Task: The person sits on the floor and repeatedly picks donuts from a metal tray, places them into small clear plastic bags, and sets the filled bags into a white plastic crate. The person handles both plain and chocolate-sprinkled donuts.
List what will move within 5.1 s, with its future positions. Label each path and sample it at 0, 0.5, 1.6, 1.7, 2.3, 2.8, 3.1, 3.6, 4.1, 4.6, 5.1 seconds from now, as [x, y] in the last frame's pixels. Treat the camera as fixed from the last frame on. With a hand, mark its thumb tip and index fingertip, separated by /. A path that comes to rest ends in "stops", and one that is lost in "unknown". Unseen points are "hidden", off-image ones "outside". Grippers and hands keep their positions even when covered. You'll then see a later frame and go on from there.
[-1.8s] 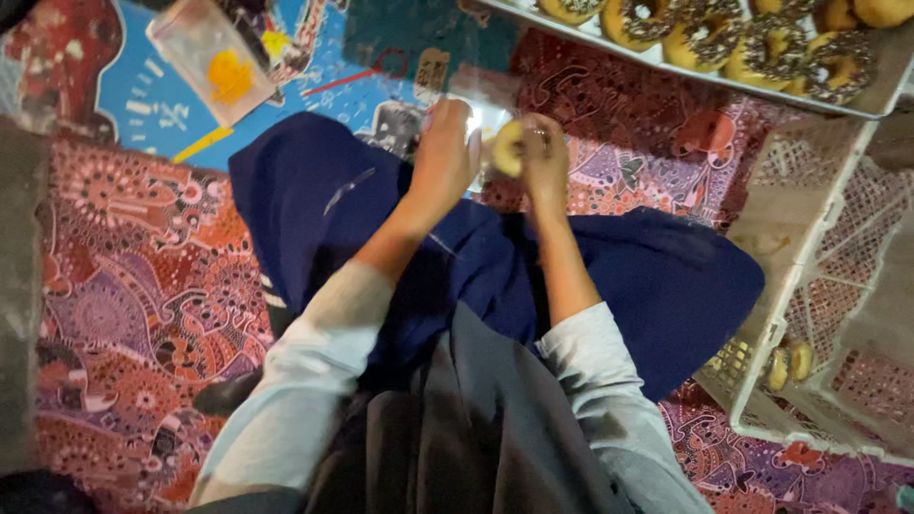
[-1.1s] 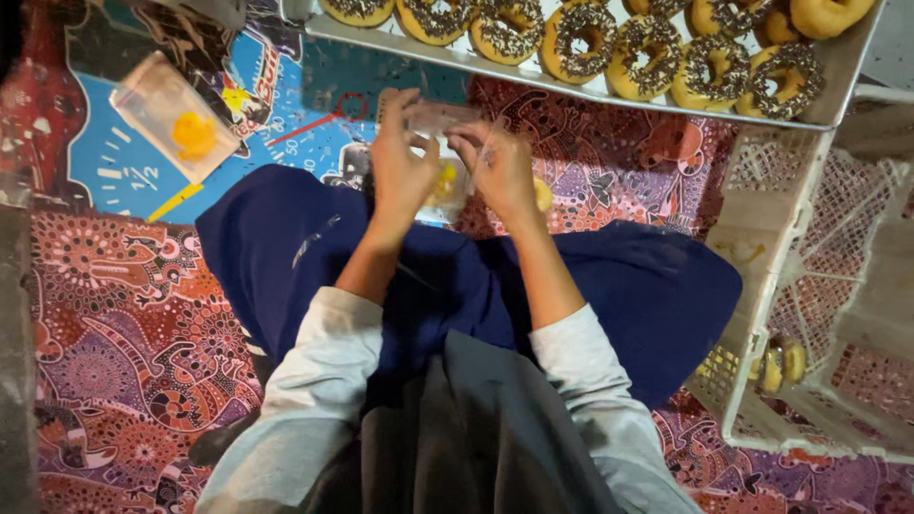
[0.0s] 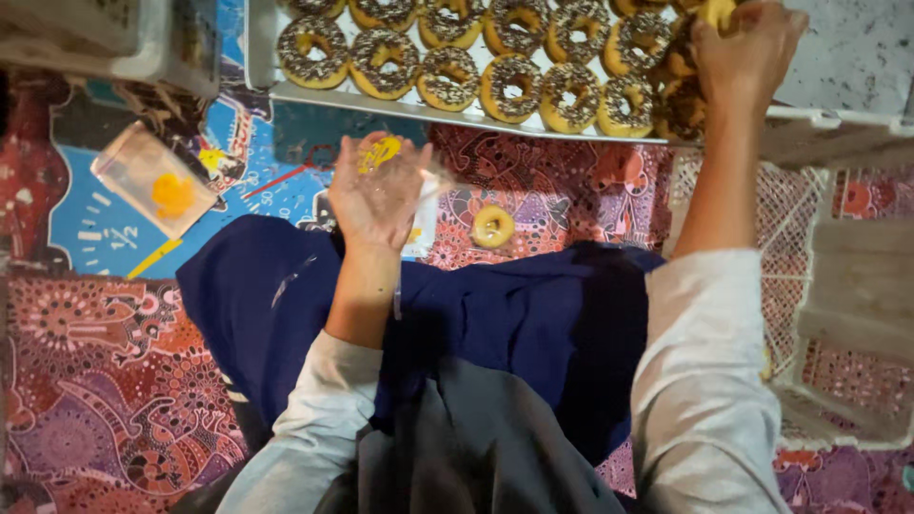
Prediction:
chocolate-sprinkled donut: [718, 14] [519, 190] [289, 350] [281, 355] [301, 334] [301, 319] [301, 303] [496, 214] [503, 210] stops
clear plastic bag with yellow logo: [388, 168] [360, 161] [286, 331] [279, 337] [296, 317] [298, 311] [301, 303] [496, 214] [503, 210] stops
clear plastic bag with yellow logo: hidden hidden hidden hidden hidden hidden hidden [413, 199] [402, 183] [368, 143] [302, 172]
left hand: [340, 135]/[375, 135] [290, 151]/[337, 131] [246, 330]/[260, 312] [248, 330]/[257, 311] [245, 358]/[241, 335] [247, 316]/[257, 314] [257, 332]/[263, 338] [400, 185]/[401, 165] [415, 180]/[389, 146] [390, 209]/[361, 182] [253, 153]/[280, 156]
right hand: [705, 38]/[744, 23] [528, 217]/[558, 155] [260, 354]/[264, 345] [255, 360]/[242, 350] [317, 333]/[306, 292] [294, 298]/[286, 299] [337, 297]/[342, 296] [508, 196]/[519, 182] [422, 172]/[426, 161] [397, 196]/[388, 146] [391, 85]/[413, 12]

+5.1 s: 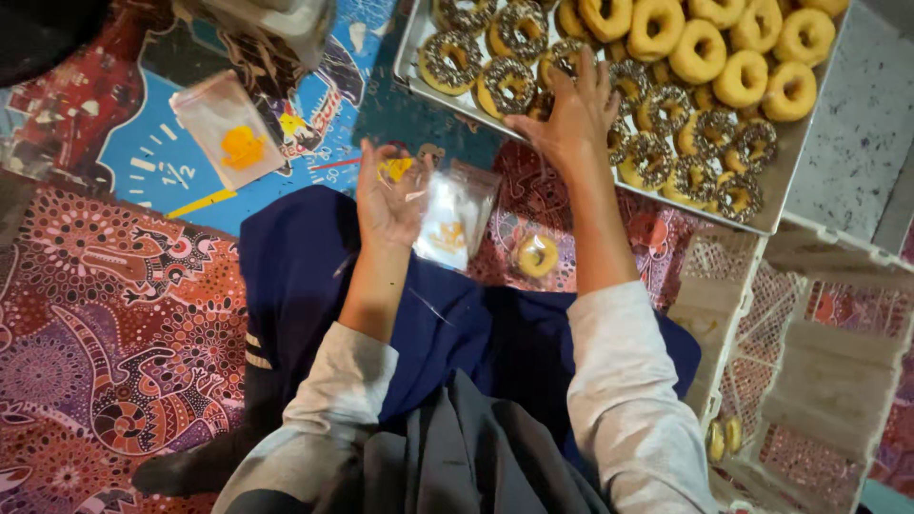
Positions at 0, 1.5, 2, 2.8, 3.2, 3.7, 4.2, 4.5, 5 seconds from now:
chocolate-sprinkled donut: [506, 87] [419, 196] [425, 195] [425, 194] [403, 246] [352, 325] [344, 318] [348, 332] [329, 324]
clear plastic bag with yellow logo: [401, 176] [396, 170] [398, 172] [410, 181] [395, 242] [355, 319] [341, 304] [346, 320] [327, 306]
left hand: [365, 146]/[387, 155] [343, 149]/[378, 132] [380, 171]/[398, 129] [441, 242]/[383, 205] [412, 281]/[401, 263] [323, 309]/[339, 289] [302, 279]/[311, 273] [319, 281]/[328, 267] [292, 297]/[300, 279]
right hand: [509, 125]/[549, 73] [415, 228]/[447, 181] [426, 225]/[452, 182] [432, 227]/[451, 183] [428, 267]/[428, 235] [381, 301]/[379, 292] [407, 266]/[403, 249] [348, 303]/[343, 293] [419, 262]/[415, 234]

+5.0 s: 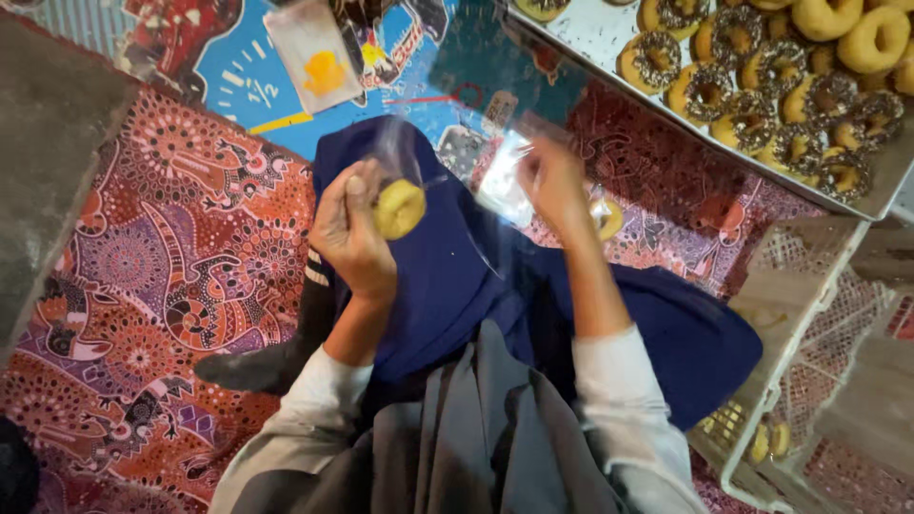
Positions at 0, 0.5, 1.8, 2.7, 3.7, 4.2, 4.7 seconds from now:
chocolate-sprinkled donut: [606, 218] [606, 218] [606, 218] [717, 251] hidden hidden hidden
chocolate-sprinkled donut: [398, 208] [429, 229] [518, 196] [692, 241] hidden hidden hidden
clear plastic bag with yellow logo: [606, 218] [606, 218] [606, 218] [717, 251] hidden hidden hidden
clear plastic bag with yellow logo: [398, 190] [429, 218] [518, 196] [694, 240] hidden hidden hidden
left hand: [367, 174]/[375, 157] [388, 192]/[404, 190] [502, 191]/[496, 188] [670, 229]/[670, 224] [518, 139]/[528, 131] [515, 137]/[524, 129] [526, 138]/[535, 131]
right hand: [490, 167]/[489, 137] [446, 186]/[431, 189] [533, 182]/[540, 170] [689, 264]/[716, 229] [688, 223]/[702, 202] [572, 146]/[581, 136] [560, 139]/[577, 126]

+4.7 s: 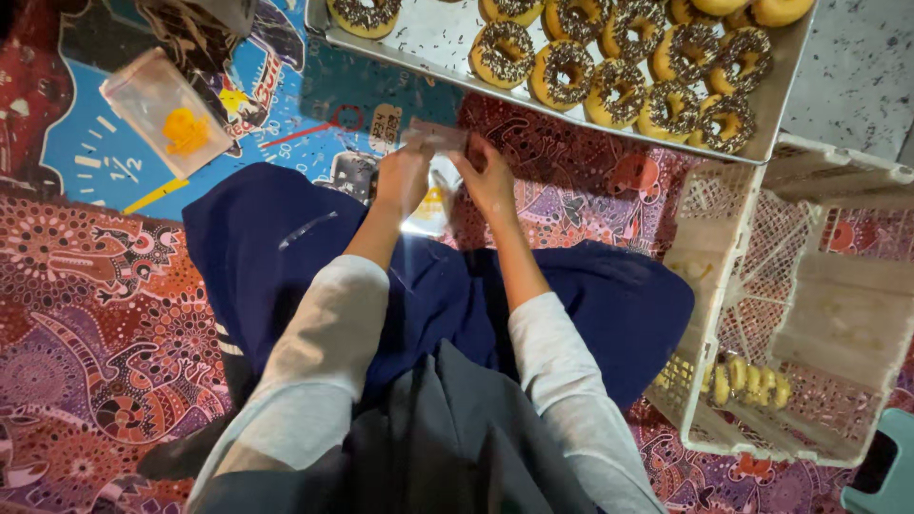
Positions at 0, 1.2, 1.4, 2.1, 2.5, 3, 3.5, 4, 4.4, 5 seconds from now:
chocolate-sprinkled donut: hidden outside outside outside outside outside outside [357, 157] [333, 156] [270, 344]
clear plastic bag with yellow logo: [433, 183] [429, 182] [425, 163] [439, 174] [421, 176] [376, 121] [352, 137] [352, 142] [348, 137] [294, 298]
left hand: [423, 164]/[430, 156] [418, 170]/[416, 164] [413, 171]/[404, 161] [425, 161]/[425, 150] [391, 155]/[387, 148] [369, 142]/[334, 104] [299, 123]/[325, 113] [281, 129]/[307, 94] [401, 222]/[344, 169] [260, 280]/[277, 268]
right hand: [456, 159]/[471, 141] [447, 160]/[447, 155] [435, 168]/[434, 165] [445, 154]/[453, 111] [436, 158]/[430, 145] [393, 174]/[383, 137] [467, 8]/outside [381, 192]/[399, 138] [376, 185]/[385, 121] [283, 303]/[294, 295]

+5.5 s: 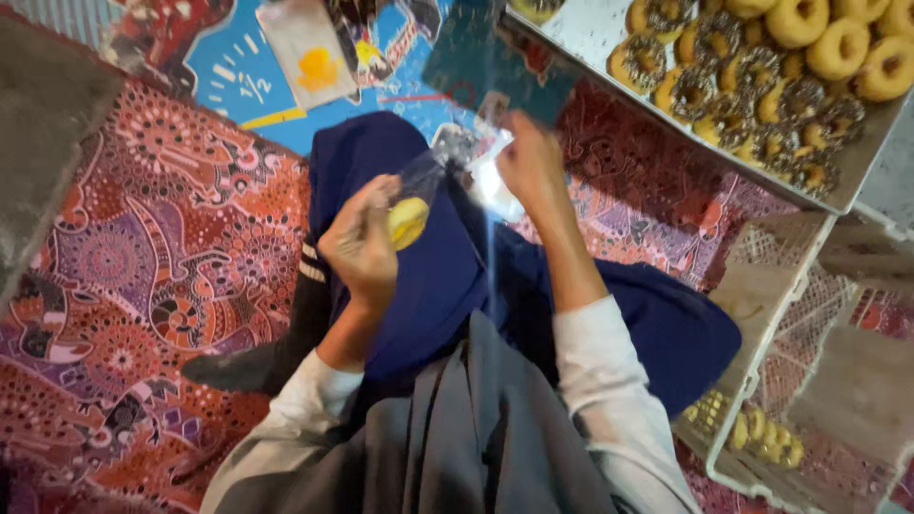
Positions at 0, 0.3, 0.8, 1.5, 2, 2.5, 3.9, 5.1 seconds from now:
chocolate-sprinkled donut: [406, 221] [408, 237] [423, 195] [538, 176] [580, 214] stops
chocolate-sprinkled donut: [536, 4] [536, 4] [536, 4] [536, 4] [536, 4] [536, 4] [483, 101] [407, 237]
clear plastic bag with yellow logo: [411, 203] [406, 219] [418, 194] [536, 177] [580, 214] stops
clear plastic bag with yellow logo: hidden hidden hidden hidden [504, 188] [528, 149] [465, 77] [405, 226]
left hand: [381, 195]/[384, 177] [363, 198]/[369, 177] [389, 192]/[393, 187] [520, 184]/[516, 175] [514, 170]/[522, 161] [541, 130]/[545, 108] [438, 63]/[474, 44] [391, 202]/[399, 195]
right hand: [468, 156]/[470, 125] [426, 227]/[414, 205] [447, 180]/[436, 182] [556, 175]/[550, 170] [554, 162]/[571, 151] [553, 141]/[567, 105] [487, 131]/[518, 81] [411, 211]/[401, 191]

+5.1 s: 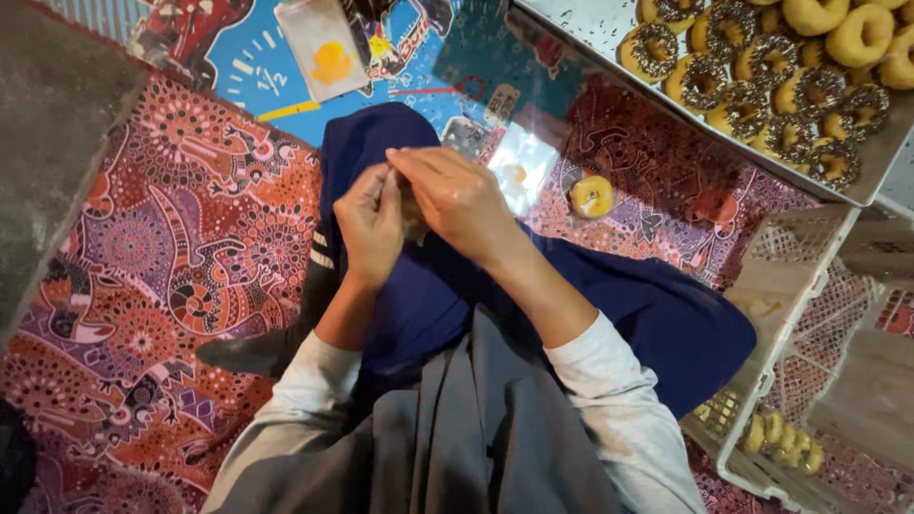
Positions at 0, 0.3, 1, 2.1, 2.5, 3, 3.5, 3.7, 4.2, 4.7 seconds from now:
chocolate-sprinkled donut: [411, 214] [406, 206] [411, 222] [564, 209] [601, 206] stops
chocolate-sprinkled donut: hidden hidden hidden hidden hidden hidden outside outside [510, 58] [481, 126]
clear plastic bag with yellow logo: [411, 206] [408, 190] [409, 207] [562, 206] [601, 206] stops
clear plastic bag with yellow logo: hidden hidden hidden [527, 176] [549, 140] [517, 94] [459, 78] [461, 73] [483, 59] [471, 134]
left hand: [396, 178]/[403, 172] [383, 180]/[392, 169] [366, 180]/[381, 181] [521, 165]/[534, 157] [541, 111]/[541, 69] [513, 79]/[498, 56] [406, 54]/[438, 52] [403, 55]/[436, 48] [453, 56]/[491, 25] [497, 201]/[489, 160]
right hand: [413, 185]/[402, 164] [465, 168]/[465, 153] [431, 178]/[423, 182] [595, 168]/[626, 160] [572, 137]/[587, 112] [535, 140]/[537, 108] outside [561, 76]/[589, 37] [497, 119]/[525, 65] [495, 171]/[501, 124]

